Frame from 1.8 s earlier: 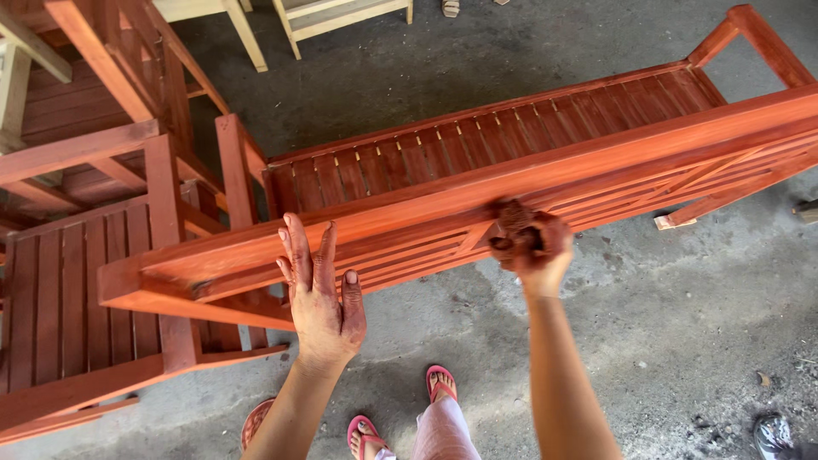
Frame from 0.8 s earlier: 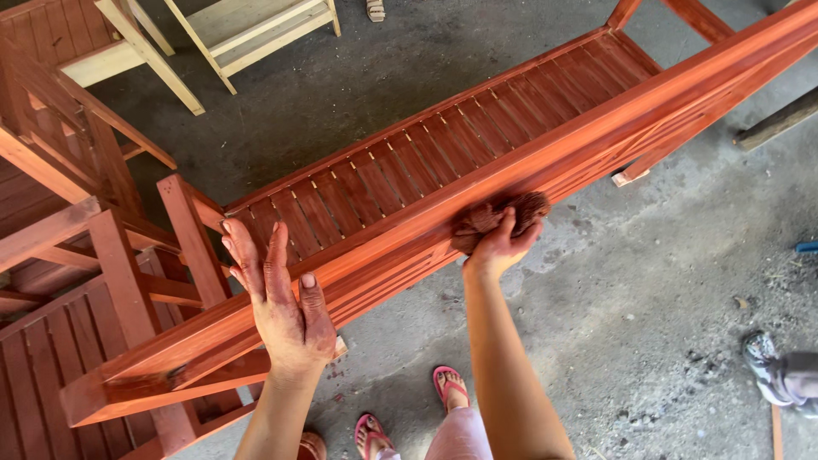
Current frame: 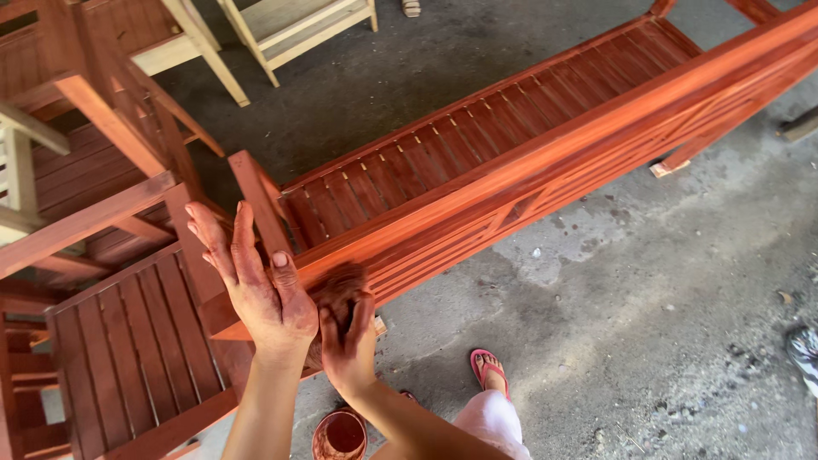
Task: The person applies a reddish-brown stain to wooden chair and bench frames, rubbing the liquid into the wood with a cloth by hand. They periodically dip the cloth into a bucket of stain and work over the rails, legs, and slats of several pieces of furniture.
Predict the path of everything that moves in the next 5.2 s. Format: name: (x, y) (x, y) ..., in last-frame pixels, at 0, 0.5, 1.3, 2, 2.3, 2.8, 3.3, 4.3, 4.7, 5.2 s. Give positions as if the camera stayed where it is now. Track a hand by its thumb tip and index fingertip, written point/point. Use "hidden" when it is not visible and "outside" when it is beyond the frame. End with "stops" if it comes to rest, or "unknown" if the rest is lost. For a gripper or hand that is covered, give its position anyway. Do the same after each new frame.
stain-soaked brown cloth: (340, 294) (331, 290) (301, 302) (488, 205) (558, 170) (660, 121) (530, 191) (685, 109) (779, 59) (759, 67)
left hand: (273, 250)/(246, 207) (251, 250)/(230, 210) (221, 273)/(204, 236) (394, 226)/(377, 181) (469, 191)/(455, 147) (516, 164)/(501, 124) (509, 158)/(501, 114) (623, 80)/(618, 32) (667, 72)/(664, 27) (690, 74)/(689, 30)
right hand: (326, 312)/(341, 292) (333, 312)/(322, 285) (300, 318)/(281, 293) (496, 222)/(476, 204) (566, 185)/(553, 170) (671, 133)/(660, 117) (531, 215)/(511, 191) (696, 120)/(683, 110) (794, 67)/(781, 54) (760, 89)/(755, 67)

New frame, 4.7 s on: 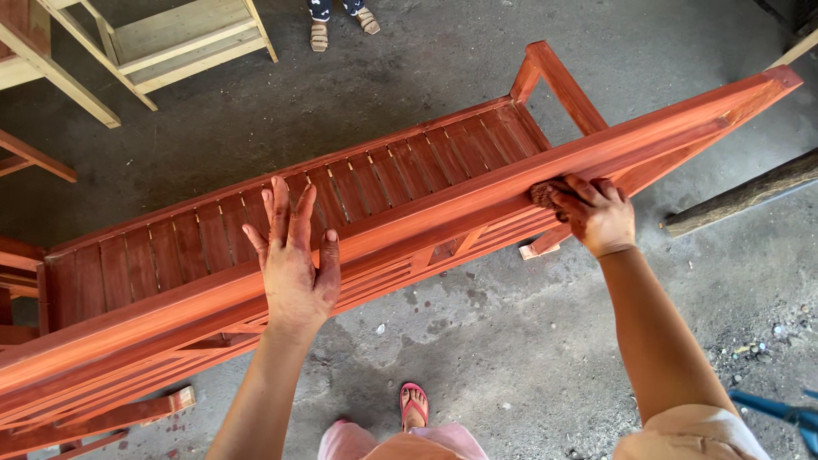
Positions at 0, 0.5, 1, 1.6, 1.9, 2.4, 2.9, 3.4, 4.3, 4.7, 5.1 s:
stain-soaked brown cloth: (553, 195) (526, 204) (507, 210) (647, 158) (670, 149) (645, 188) (610, 196) (709, 110) (442, 215) (535, 173) (713, 109)
left hand: (327, 234)/(311, 187) (349, 241)/(338, 195) (443, 213)/(443, 167) (563, 164)/(562, 117) (584, 156)/(584, 108) (566, 161)/(567, 111) (563, 167)/(566, 119) (555, 163)/(555, 118) (422, 208)/(421, 179) (446, 204)/(447, 174) (505, 179)/(509, 145)
right hand: (569, 207)/(552, 192) (529, 227)/(519, 204) (520, 225)/(504, 211) (657, 170)/(647, 157) (676, 159)/(669, 149) (643, 173)/(647, 155) (627, 186)/(634, 169) (693, 129)/(722, 94) (430, 236)/(431, 218) (535, 186)/(533, 181) (701, 119)/(714, 101)

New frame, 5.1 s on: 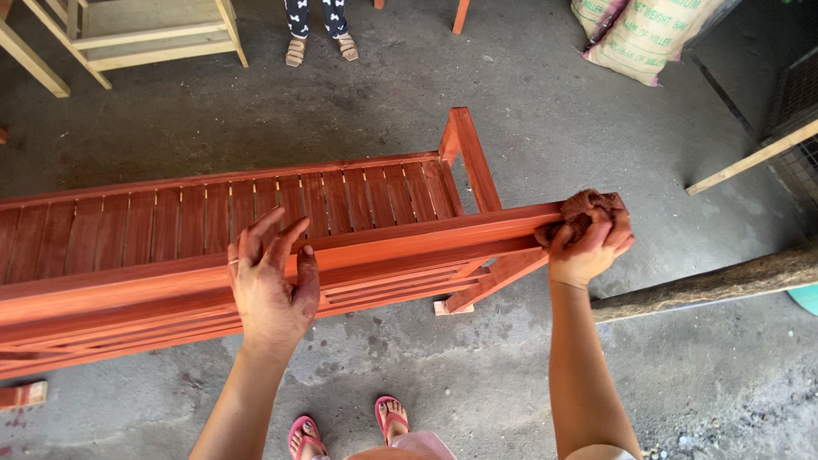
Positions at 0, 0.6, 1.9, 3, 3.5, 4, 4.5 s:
stain-soaked brown cloth: (582, 217) (537, 222) (29, 275) outside outside outside outside
left hand: (301, 255)/(305, 222) (257, 266)/(248, 234) outside outside outside outside outside
right hand: (571, 224)/(582, 210) (502, 250)/(542, 211) (46, 291)/outside outside outside outside outside

